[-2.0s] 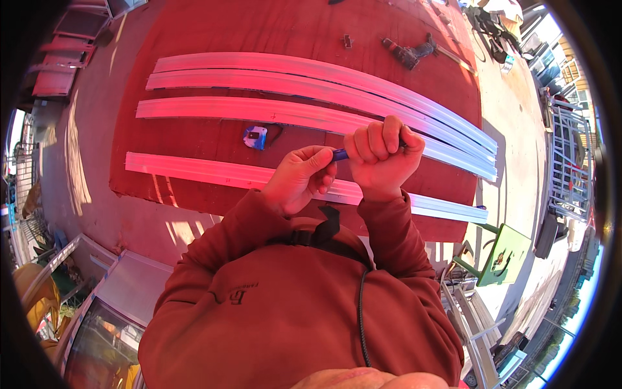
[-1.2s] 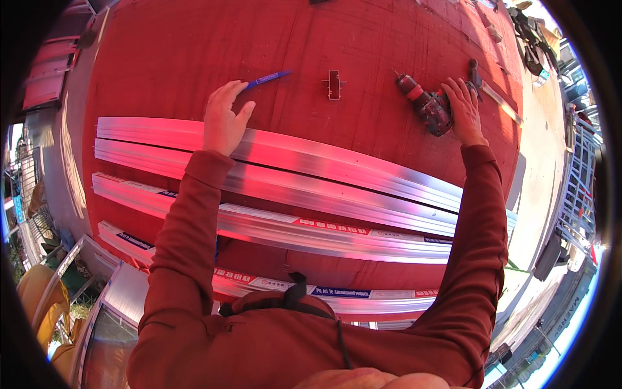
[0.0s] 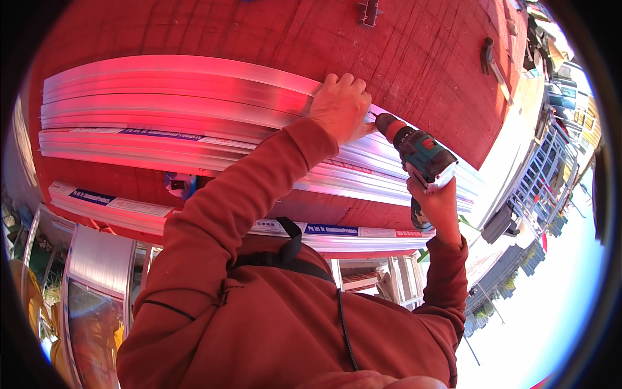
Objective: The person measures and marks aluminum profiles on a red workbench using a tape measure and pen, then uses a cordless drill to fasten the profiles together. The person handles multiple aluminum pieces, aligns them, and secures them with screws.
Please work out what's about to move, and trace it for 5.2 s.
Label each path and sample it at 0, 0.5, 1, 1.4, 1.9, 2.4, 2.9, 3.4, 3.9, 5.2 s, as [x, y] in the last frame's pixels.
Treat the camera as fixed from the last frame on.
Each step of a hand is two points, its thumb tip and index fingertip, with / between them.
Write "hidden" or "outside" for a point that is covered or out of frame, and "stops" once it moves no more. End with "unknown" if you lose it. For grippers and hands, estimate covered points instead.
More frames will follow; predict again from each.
cordless drill: [422, 155] [421, 155] [397, 131] [396, 126] [393, 125] stops
left hand: [368, 122]/[360, 104] [367, 122]/[361, 104] [449, 176]/[465, 166] [446, 168]/[455, 166] [446, 166]/[457, 158] [442, 170]/[456, 163] [438, 172]/[446, 167] [440, 171]/[449, 169] [443, 163]/[456, 152] [444, 163]/[455, 161]
right hand: [406, 180]/[416, 156] [405, 182]/[415, 157] [421, 183]/[426, 153] [424, 190]/[429, 157] [429, 180]/[428, 154] [427, 178]/[426, 156] [428, 174]/[428, 156] [431, 170]/[433, 152] [431, 169]/[430, 153] [428, 175]/[430, 159]

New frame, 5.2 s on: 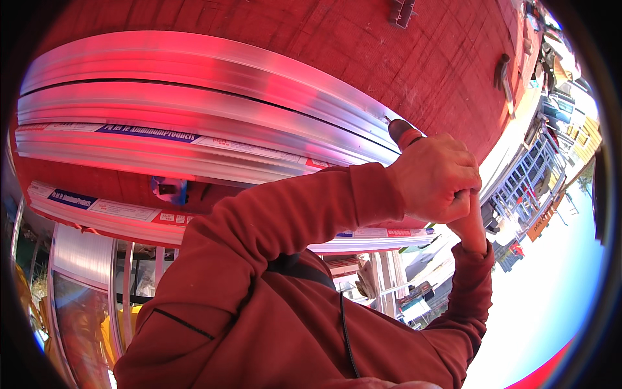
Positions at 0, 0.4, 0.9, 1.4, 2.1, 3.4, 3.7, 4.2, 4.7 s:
cordless drill: [409, 137] [410, 137] [434, 160] [452, 179] [431, 172] [408, 139] stops
long aluminum profile: [289, 79] [289, 79] [286, 79] [289, 78] [305, 63] [291, 58] stops
left hand: [460, 189]/[471, 189] [461, 188]/[475, 184] [353, 104]/[358, 89] [351, 106]/[356, 86] [377, 120]/[387, 74] [454, 203]/[468, 197] [454, 203]/[467, 197] [457, 201]/[472, 194] [451, 202]/[476, 191]
right hand: [436, 190]/[439, 175] [441, 188]/[442, 168] [430, 192]/[436, 162] [434, 203]/[449, 175] [412, 199]/[431, 170] [428, 198]/[434, 173] [428, 200]/[435, 174] [438, 195]/[440, 164] [427, 201]/[439, 163]

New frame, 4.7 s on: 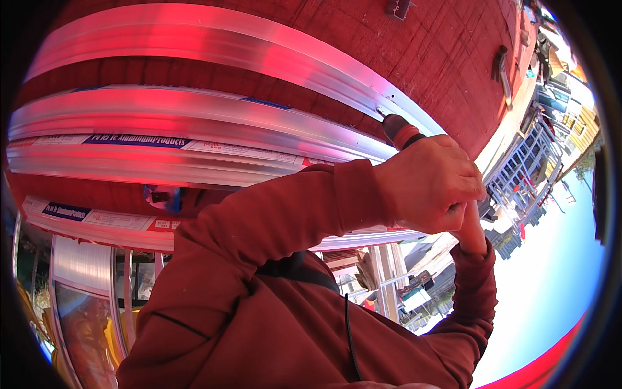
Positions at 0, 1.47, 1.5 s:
cordless drill: [407, 136] [428, 164] [429, 164]
left hand: [453, 202]/[479, 192] [337, 91]/[356, 57] [336, 91]/[355, 57]
right hand: [427, 199]/[439, 161] [420, 193]/[426, 169] [420, 194]/[426, 169]

